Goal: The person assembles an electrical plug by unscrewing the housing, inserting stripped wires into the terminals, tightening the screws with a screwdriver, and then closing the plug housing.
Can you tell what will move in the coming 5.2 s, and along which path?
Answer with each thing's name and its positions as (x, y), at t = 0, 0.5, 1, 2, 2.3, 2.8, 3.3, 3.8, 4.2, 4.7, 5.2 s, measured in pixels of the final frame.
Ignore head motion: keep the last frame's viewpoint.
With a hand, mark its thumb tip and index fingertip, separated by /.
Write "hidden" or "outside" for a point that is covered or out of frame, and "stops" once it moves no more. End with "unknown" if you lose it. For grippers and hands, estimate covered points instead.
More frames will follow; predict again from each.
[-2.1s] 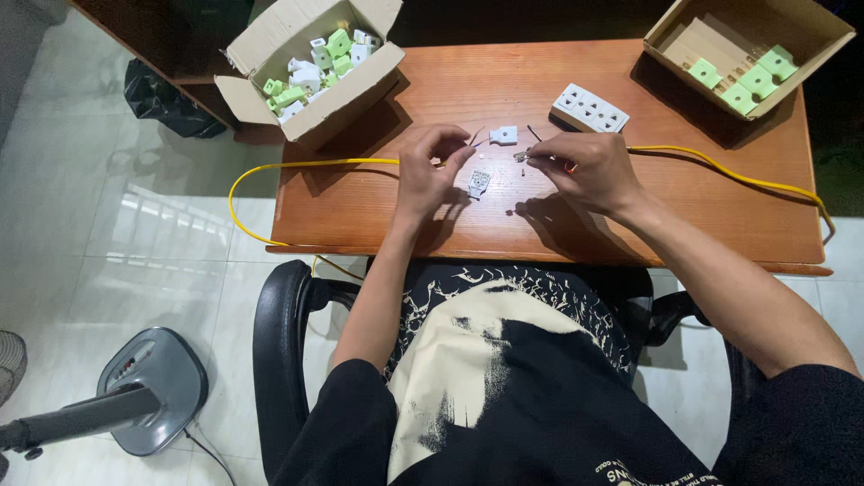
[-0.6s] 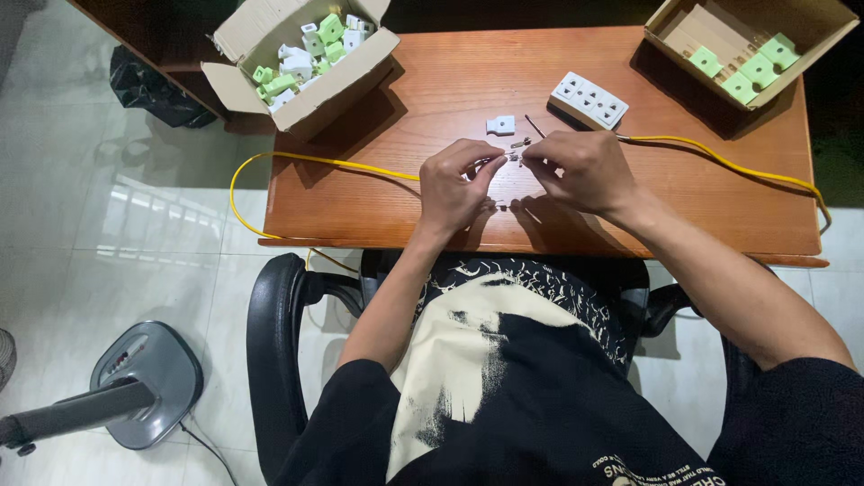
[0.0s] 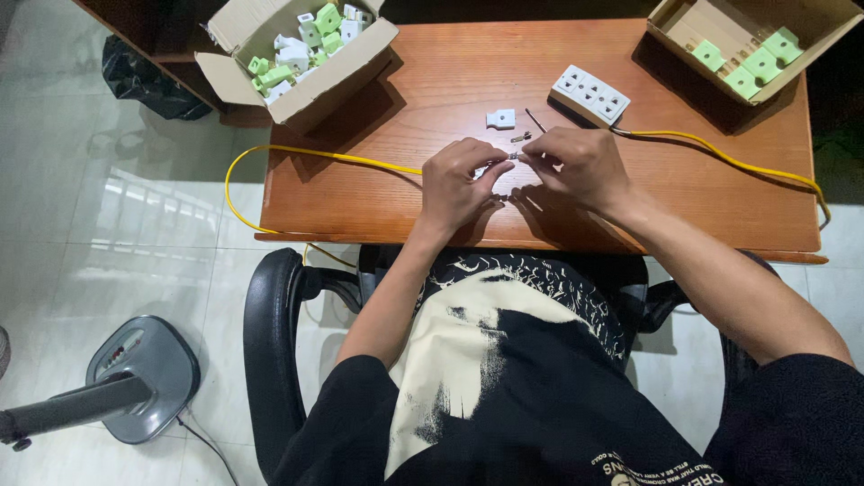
metal plug pin: (517, 157) (515, 163) (516, 167) (512, 172) (513, 170) (518, 169) (508, 172) stops
left hand: (510, 162)/(510, 159) (507, 168)/(507, 161) (511, 171)/(511, 162) (498, 187)/(497, 171) (489, 198)/(492, 172) (501, 176)/(498, 169) (497, 168)/(496, 166) (497, 174)/(497, 170) (503, 174)/(499, 171) (508, 178)/(503, 167) (504, 171)/(500, 167)
right hand: (529, 153)/(525, 155) (522, 162)/(516, 160) (523, 166)/(517, 161) (519, 171)/(521, 165) (521, 169)/(523, 163) (525, 167)/(529, 164) (517, 174)/(519, 167) stops

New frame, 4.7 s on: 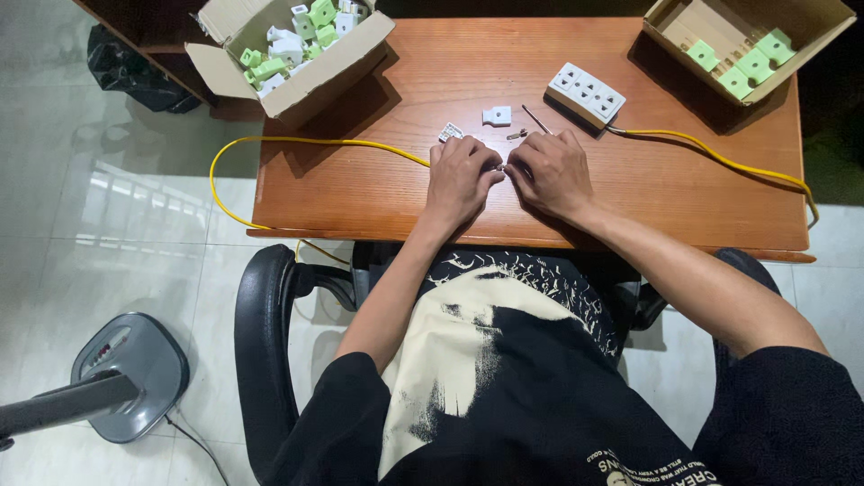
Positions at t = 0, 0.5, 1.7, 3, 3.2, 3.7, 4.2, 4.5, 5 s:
yellow-handled screwdriver: (547, 131) (547, 131) (547, 131) (547, 131) (547, 131) (547, 131) (555, 131) (536, 134) (504, 151)
right hand: (510, 167)/(513, 161) (511, 166)/(512, 161) (508, 167)/(505, 165) (506, 168)/(507, 155) (506, 168)/(508, 156) (504, 169)/(504, 148) (561, 146)/(561, 122) (549, 120)/(536, 128) (505, 145)/(500, 143)

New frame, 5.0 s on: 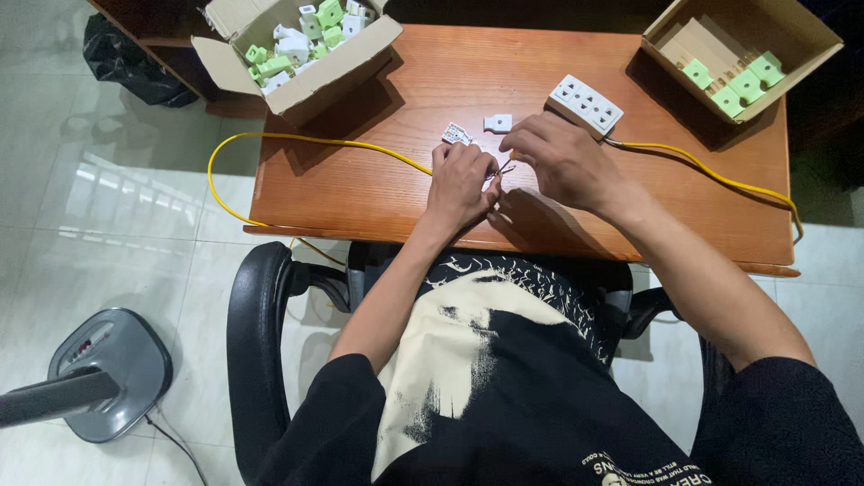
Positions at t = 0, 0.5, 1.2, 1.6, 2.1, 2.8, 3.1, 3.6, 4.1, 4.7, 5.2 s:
right hand: (508, 151)/(503, 148) (510, 151)/(504, 148) (503, 157)/(521, 135) (501, 161)/(518, 145) (499, 154)/(531, 145) (506, 156)/(524, 147) (505, 153)/(524, 146) (505, 148)/(526, 140) (502, 154)/(520, 145) (500, 165)/(507, 154) (499, 153)/(514, 150)

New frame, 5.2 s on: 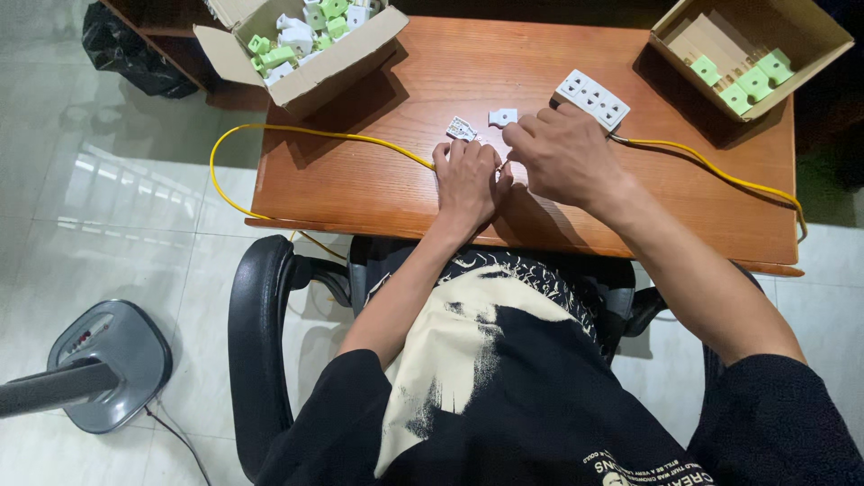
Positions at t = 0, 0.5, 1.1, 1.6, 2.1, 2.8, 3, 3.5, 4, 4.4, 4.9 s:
yellow-handled screwdriver: (513, 154) (513, 153) (515, 155) (514, 149) (522, 153) (526, 147) (555, 117) (548, 137) (546, 123) stops
left hand: (507, 172)/(494, 169) (504, 173)/(492, 168) (504, 175)/(489, 169) (505, 171)/(488, 167) (504, 170)/(487, 167) (502, 172)/(487, 166) (514, 175)/(489, 164) (491, 176)/(490, 168) (485, 182)/(487, 175) (489, 179)/(484, 170) (480, 181)/(485, 170)
right hand: (505, 149)/(521, 145) (505, 154)/(526, 149) (499, 159)/(525, 152) (504, 147)/(531, 141) (510, 149)/(537, 152) (507, 158)/(531, 140) (530, 123)/(573, 115) (552, 149)/(567, 144) (512, 170)/(521, 173) (510, 173)/(519, 178) (522, 154)/(519, 160)

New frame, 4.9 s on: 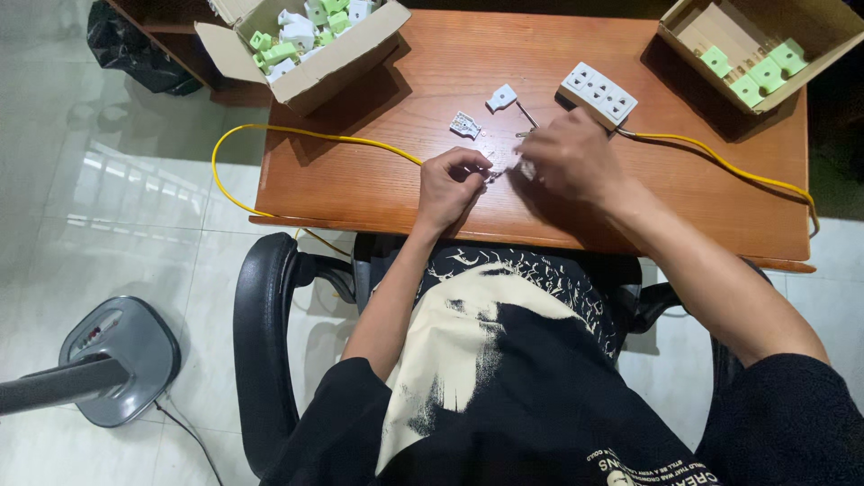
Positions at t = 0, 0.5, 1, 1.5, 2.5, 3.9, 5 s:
metal plug pin: (495, 174) (500, 172) (509, 178) (509, 186) stops
metal plug pin: (521, 134) (521, 134) (521, 148) (515, 167) (507, 165) stops
left hand: (484, 176)/(489, 166) (482, 169)/(493, 158) (494, 172)/(491, 157) (496, 175)/(492, 155) (501, 170)/(503, 163) (492, 169)/(488, 167) (499, 169)/(497, 163)
right hand: (527, 149)/(523, 155) (527, 140)/(528, 134) (529, 143)/(522, 141) (522, 157)/(517, 149) (513, 165)/(506, 158) stops

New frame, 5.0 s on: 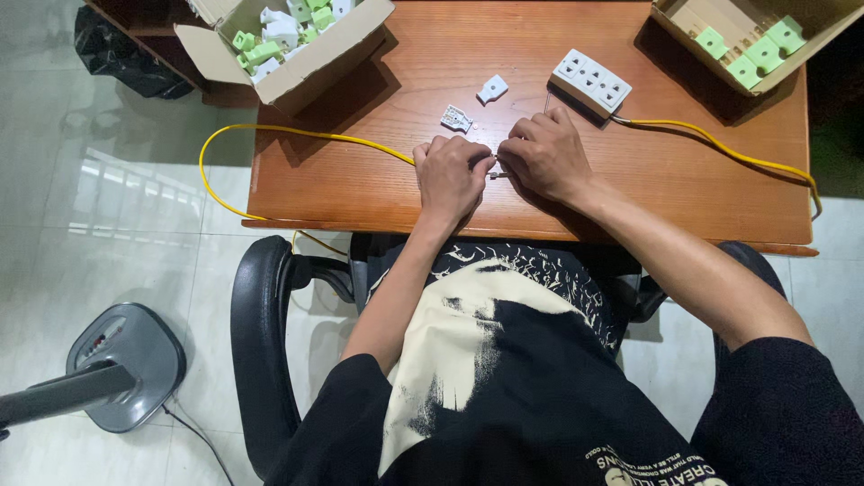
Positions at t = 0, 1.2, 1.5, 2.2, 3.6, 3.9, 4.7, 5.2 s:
yellow-handled screwdriver: (545, 105) (545, 105) (545, 105) (545, 105) (516, 155) (518, 108) (498, 127) (499, 137)
right hand: (501, 152)/(503, 149) (502, 152)/(505, 149) (503, 152)/(506, 149) (509, 151)/(512, 150) (548, 150)/(533, 141) (513, 123)/(519, 100) (496, 136)/(496, 116) (494, 138)/(510, 125)

